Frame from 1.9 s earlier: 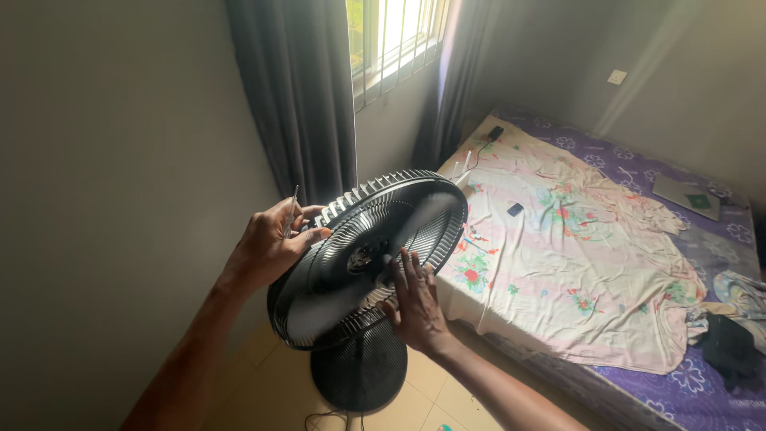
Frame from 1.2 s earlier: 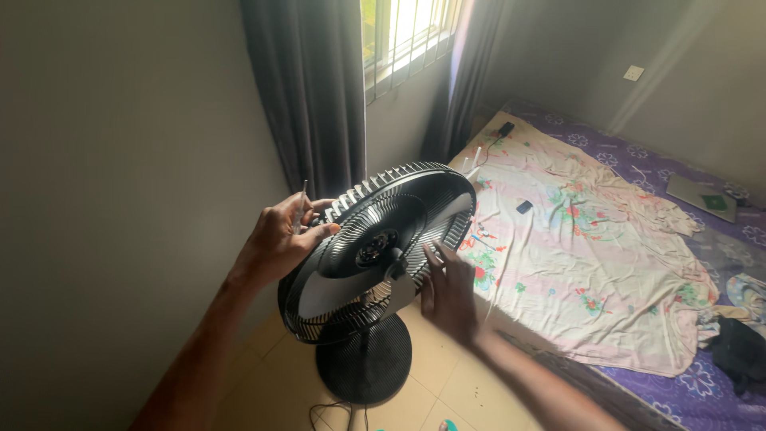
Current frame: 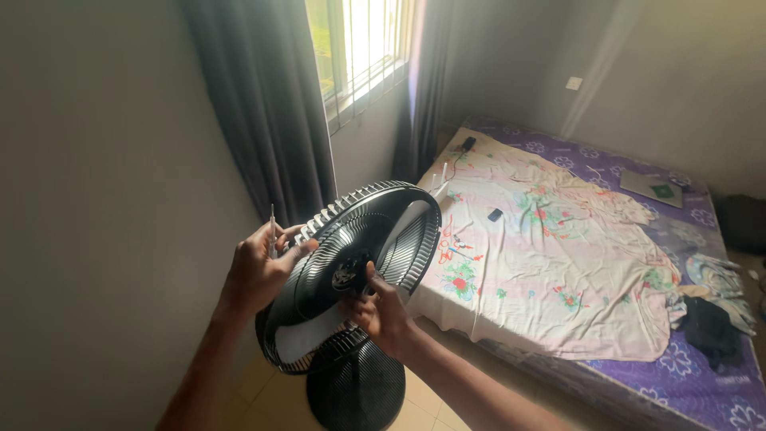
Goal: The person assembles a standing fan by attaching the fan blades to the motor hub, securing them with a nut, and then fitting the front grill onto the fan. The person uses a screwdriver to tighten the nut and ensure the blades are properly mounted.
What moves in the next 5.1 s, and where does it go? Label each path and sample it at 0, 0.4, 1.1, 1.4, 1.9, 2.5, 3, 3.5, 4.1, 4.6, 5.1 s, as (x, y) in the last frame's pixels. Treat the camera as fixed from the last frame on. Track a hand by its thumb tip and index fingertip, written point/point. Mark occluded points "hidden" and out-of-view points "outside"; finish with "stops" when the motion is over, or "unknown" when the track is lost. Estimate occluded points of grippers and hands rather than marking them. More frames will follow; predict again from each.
black three-blade fan propeller: (363, 291) (373, 281) (384, 269) stops
small clear-handled screwdriver: (273, 233) (283, 227) (533, 293) (540, 285) (537, 237) (503, 280) (445, 386) (380, 419) outside outside outside
left hand: (305, 238)/(283, 253) (317, 228)/(294, 242) (544, 275)/(549, 283) (556, 277)/(558, 285) (489, 247)/(478, 253) (514, 382)/(464, 379) outside outside outside outside outside
right hand: (372, 265)/(351, 275) (395, 275)/(376, 282) (549, 318)/(534, 311) (540, 305)/(529, 307) (545, 247)/(533, 249) (518, 287)/(506, 292) (464, 387)/(453, 386) outside outside outside outside

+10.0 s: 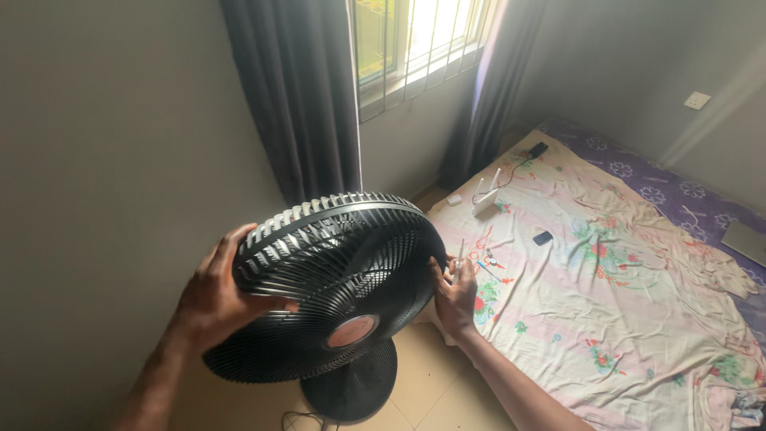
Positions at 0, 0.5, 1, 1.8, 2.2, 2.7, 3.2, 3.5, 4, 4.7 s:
small clear-handled screwdriver: (458, 262) (462, 261) (459, 242) (462, 237) (471, 245) (467, 247) (464, 245) (471, 243) (378, 286) (383, 325)
black front fan grill with orange center cap: (333, 297) (334, 295) (336, 297) (353, 292) (353, 296) (345, 297) (353, 294) (346, 289) (337, 295) (348, 306)
left hand: (298, 311)/(249, 223) (339, 281)/(295, 200) (335, 284)/(291, 211) (336, 286)/(287, 213) (330, 291)/(284, 221) (334, 290)/(290, 213) (341, 296)/(293, 205) (284, 327)/(205, 247) (259, 365)/(215, 286) (270, 378)/(252, 302)
right hand: (433, 262)/(443, 264) (433, 259)/(444, 265) (443, 253)/(443, 224) (442, 262)/(436, 225) (440, 261)/(445, 235) (437, 270)/(448, 229) (443, 265)/(441, 234) (443, 263)/(456, 222) (329, 312)/(372, 262) (335, 352)/(407, 318)

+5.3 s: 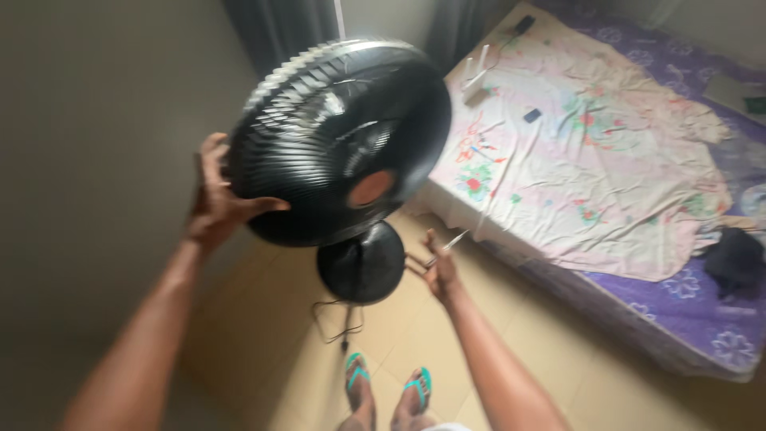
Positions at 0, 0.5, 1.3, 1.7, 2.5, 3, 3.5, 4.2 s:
small clear-handled screwdriver: (444, 250) (426, 249) hidden hidden (582, 251) (569, 136) (483, 108) (446, 101)
black front fan grill with orange center cap: (347, 150) (335, 146) (341, 158) (329, 156) (405, 147) (438, 138) (411, 122) (405, 129)
left hand: (282, 205)/(219, 134) (281, 210)/(239, 140) (283, 189)/(255, 106) (272, 188)/(237, 110) (399, 196)/(370, 156) (459, 142)/(434, 127) (479, 136)/(460, 138) (453, 114)/(443, 125)
right hand: (431, 236)/(429, 230) (442, 232)/(420, 248) (399, 227)/(372, 206) (397, 226)/(370, 209) (596, 224)/(578, 239) (567, 135)/(543, 139) (484, 124)/(462, 121) (456, 129)/(431, 98)

